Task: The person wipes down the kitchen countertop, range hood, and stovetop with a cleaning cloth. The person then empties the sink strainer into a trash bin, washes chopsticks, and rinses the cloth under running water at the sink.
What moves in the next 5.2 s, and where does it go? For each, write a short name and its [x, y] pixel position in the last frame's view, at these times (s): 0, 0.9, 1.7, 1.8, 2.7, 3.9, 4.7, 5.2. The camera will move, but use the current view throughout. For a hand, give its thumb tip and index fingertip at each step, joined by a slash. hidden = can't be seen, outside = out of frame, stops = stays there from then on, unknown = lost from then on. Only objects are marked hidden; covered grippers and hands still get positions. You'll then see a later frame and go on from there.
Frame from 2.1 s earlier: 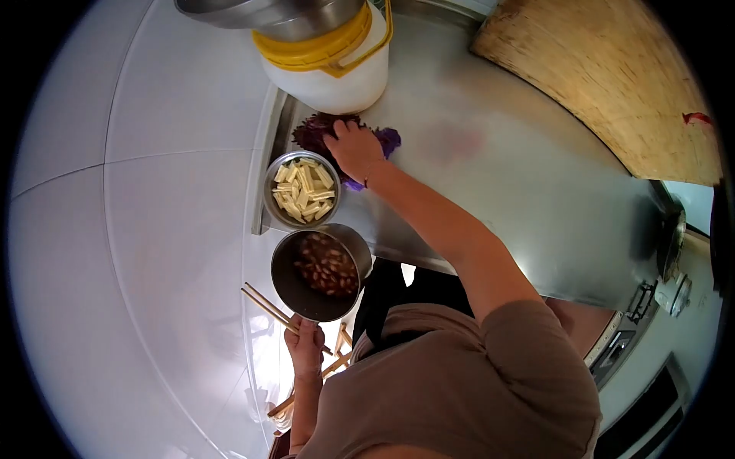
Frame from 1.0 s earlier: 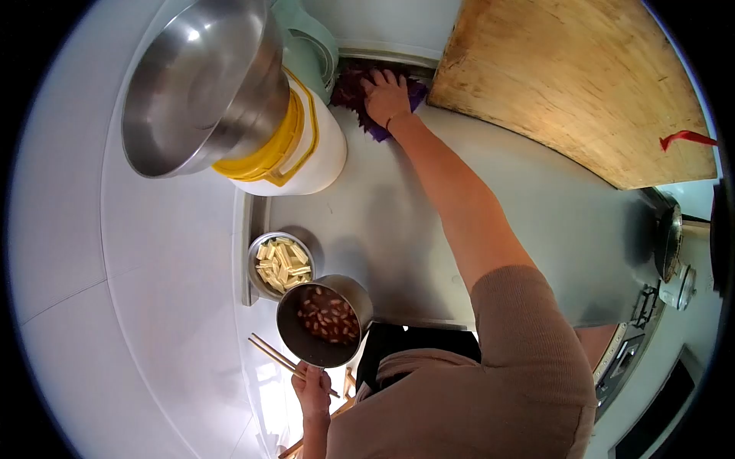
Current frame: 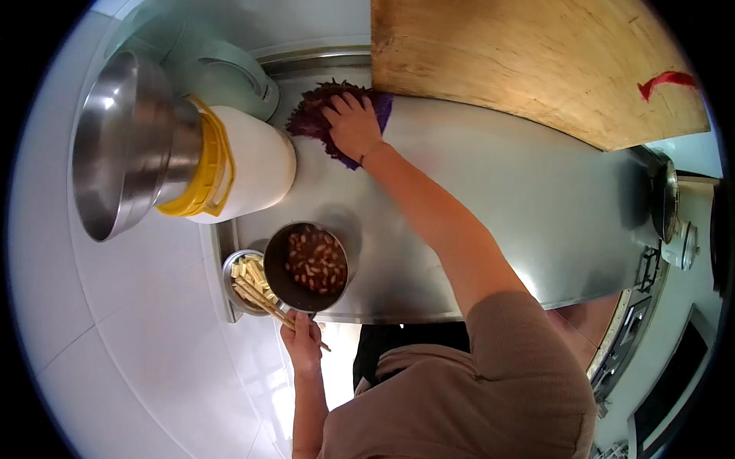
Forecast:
maroon and purple cleaning cloth: [331, 115] [568, 163] [402, 248] [419, 269] [368, 131] [572, 288] [631, 270] [577, 170]
pair of wooden chopsticks: [281, 314] [292, 262] [283, 261] [283, 260] [289, 328] [472, 317] [512, 293] [482, 315]
steel pot of beans: [308, 266] [318, 214] [308, 213] stops
left hand: [301, 310]/[304, 323] [310, 258]/[312, 273] [299, 256]/[302, 267] [299, 256]/[303, 266] [306, 318]/[305, 304] [484, 313]/[483, 300] [520, 293]/[513, 289] [494, 309]/[489, 300]
right hand: [335, 126]/[328, 108] [567, 167]/[577, 160] [399, 278]/[395, 258] [421, 296]/[416, 280] [372, 150]/[358, 134] [561, 301]/[571, 289] [629, 270]/[632, 272] [567, 178]/[573, 166]

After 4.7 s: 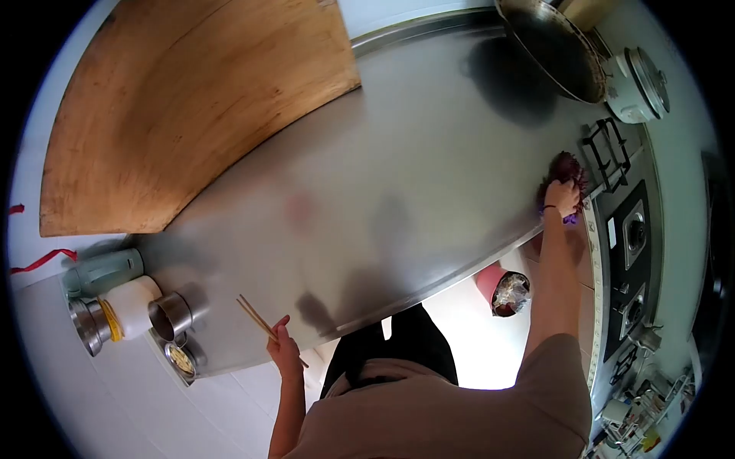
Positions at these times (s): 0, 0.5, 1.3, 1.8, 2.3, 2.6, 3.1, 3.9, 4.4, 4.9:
maroon and purple cleaning cloth: [564, 178] [316, 148] [467, 292] [558, 335] [605, 356] [633, 324] [704, 297] [713, 228] [712, 262] [695, 338]
pair of wooden chopsticks: [269, 329] [235, 356] [385, 344] [560, 352] [613, 338] [645, 304] [667, 216] [650, 162] [665, 214] [660, 274]
left hand: [280, 326]/[287, 321] [244, 349]/[251, 340] [404, 344]/[410, 329] [564, 353]/[560, 349] [606, 352]/[603, 349] [641, 315]/[637, 313] [669, 227]/[666, 226] [651, 179]/[647, 178] [663, 228]/[659, 225] [658, 282]/[655, 277]
right hand: [559, 180]/[570, 178] [306, 169]/[307, 148] [463, 305]/[464, 299] [560, 343]/[562, 334] [606, 358]/[611, 345] [637, 332]/[641, 320] [705, 301]/[706, 305] unknown

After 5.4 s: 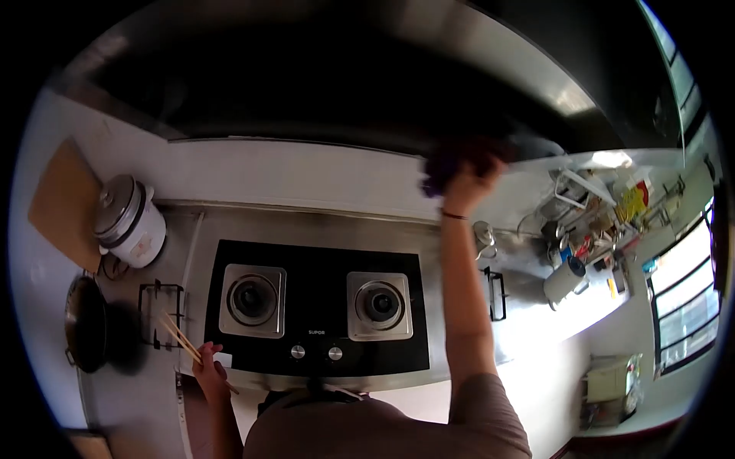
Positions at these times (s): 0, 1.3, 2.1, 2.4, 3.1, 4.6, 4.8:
maroon and purple cleaning cloth: [457, 163] [551, 181] [139, 143] [249, 121] [224, 143] [287, 158] [206, 156]
pair of wooden chopsticks: [193, 350] [214, 336] [154, 385] [173, 380] [165, 382] [172, 382] [150, 380]
left hand: [205, 347]/[209, 345] [230, 338]/[235, 335] [163, 379]/[166, 375] [181, 374]/[184, 368] [177, 378]/[180, 374] [182, 378]/[185, 374] [158, 375]/[161, 372]
right hand: [466, 159]/[481, 151] [555, 182]/[569, 176] [142, 137]/[150, 120] [261, 103]/[277, 75] [225, 137]/[233, 118] [289, 151]/[306, 132] [207, 148]/[223, 129]

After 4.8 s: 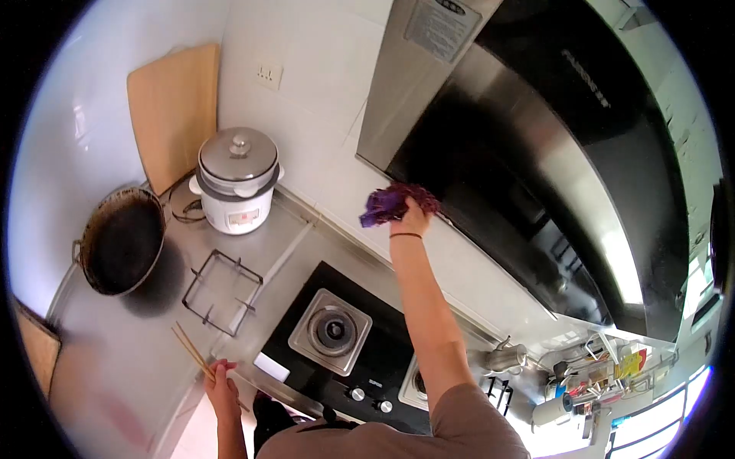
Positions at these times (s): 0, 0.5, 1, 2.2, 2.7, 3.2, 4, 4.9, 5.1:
maroon and purple cleaning cloth: [396, 203] [348, 79] [544, 78] [611, 343] [613, 333] [594, 262] [519, 195] [609, 340] [606, 332]
pair of wooden chopsticks: [203, 364] [184, 332] [197, 324] [331, 384] [322, 358] [264, 328] [195, 334] [326, 362] [311, 356]
left hand: [220, 366]/[224, 363] [199, 335]/[204, 333] [217, 331]/[222, 328] [347, 385]/[348, 381] [340, 363]/[341, 360] [283, 336]/[287, 334] [218, 338]/[220, 333] [343, 367]/[345, 366] [328, 360]/[331, 359]
right hand: [407, 199]/[423, 192] [370, 78]/[387, 66] [565, 78]/[582, 68] [614, 346]/[624, 353] [622, 338]/[630, 330] [614, 265]/[624, 263] [540, 175]/[541, 162] [620, 321]/[619, 319] [619, 313]/[616, 306]

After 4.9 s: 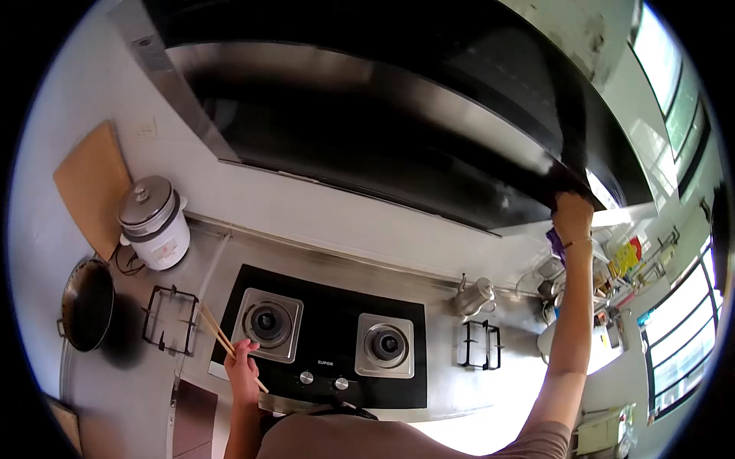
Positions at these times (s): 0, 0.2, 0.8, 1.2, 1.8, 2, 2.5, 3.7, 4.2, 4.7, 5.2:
maroon and purple cleaning cloth: [557, 233] [541, 223] [224, 118] [224, 94] [548, 198] [572, 205] [480, 181] [165, 83] [448, 151] [551, 230] [278, 137]
pair of wooden chopsticks: [226, 343] [219, 342] [151, 346] [136, 354] [190, 371] [199, 369] [189, 353] [114, 385] [143, 380] [189, 363] [153, 383]
left hand: [242, 344]/[247, 344] [233, 342]/[238, 342] [164, 344]/[167, 343] [152, 353]/[157, 349] [206, 369]/[211, 365] [214, 368]/[219, 363] [205, 352]/[209, 348] [123, 379]/[127, 374] [157, 374]/[160, 368] [208, 364]/[212, 361] [161, 377]/[166, 374]
right hand: [561, 205]/[560, 204] [547, 193]/[540, 187] [229, 80]/[231, 69] [254, 52]/[268, 49] [579, 188]/[578, 183] [596, 213]/[598, 212] [512, 168]/[520, 159] [186, 57]/[201, 48] [499, 137]/[499, 121] [569, 228]/[583, 227] [299, 134]/[282, 109]

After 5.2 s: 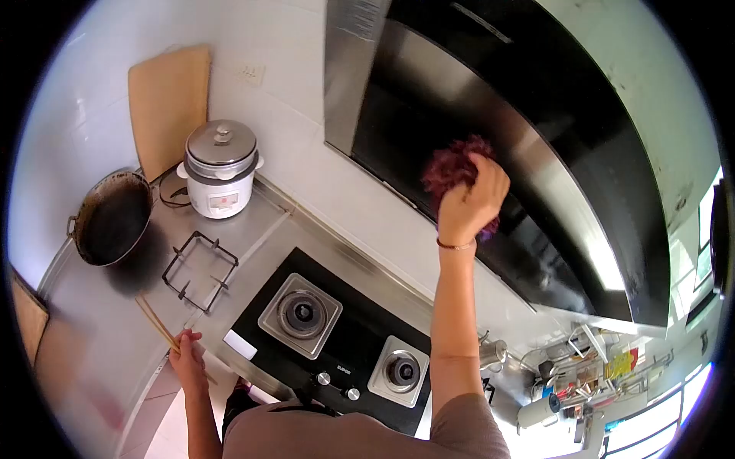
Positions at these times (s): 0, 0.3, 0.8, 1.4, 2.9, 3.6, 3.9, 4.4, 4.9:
maroon and purple cleaning cloth: [454, 174] [351, 115] [548, 285] [470, 260] [412, 234] [403, 267] [318, 209] [419, 295] [452, 258]
pair of wooden chopsticks: [170, 337] [154, 333] [210, 342] [172, 348] [238, 331] [220, 311] [210, 309] [250, 321] [237, 314]
left hand: [184, 335]/[189, 332] [166, 330]/[173, 326] [228, 343]/[234, 342] [186, 347]/[191, 344] [251, 332]/[254, 332] [235, 315]/[238, 317] [224, 312]/[228, 312] [263, 325]/[266, 326] [249, 317]/[255, 321]
right hand: [471, 182]/[473, 155] [388, 83]/[382, 67] [570, 262]/[576, 254] [506, 245]/[498, 229] [424, 238]/[426, 231] [401, 271]/[412, 269] [321, 230]/[329, 227] [438, 289]/[436, 286] [465, 252]/[462, 245]

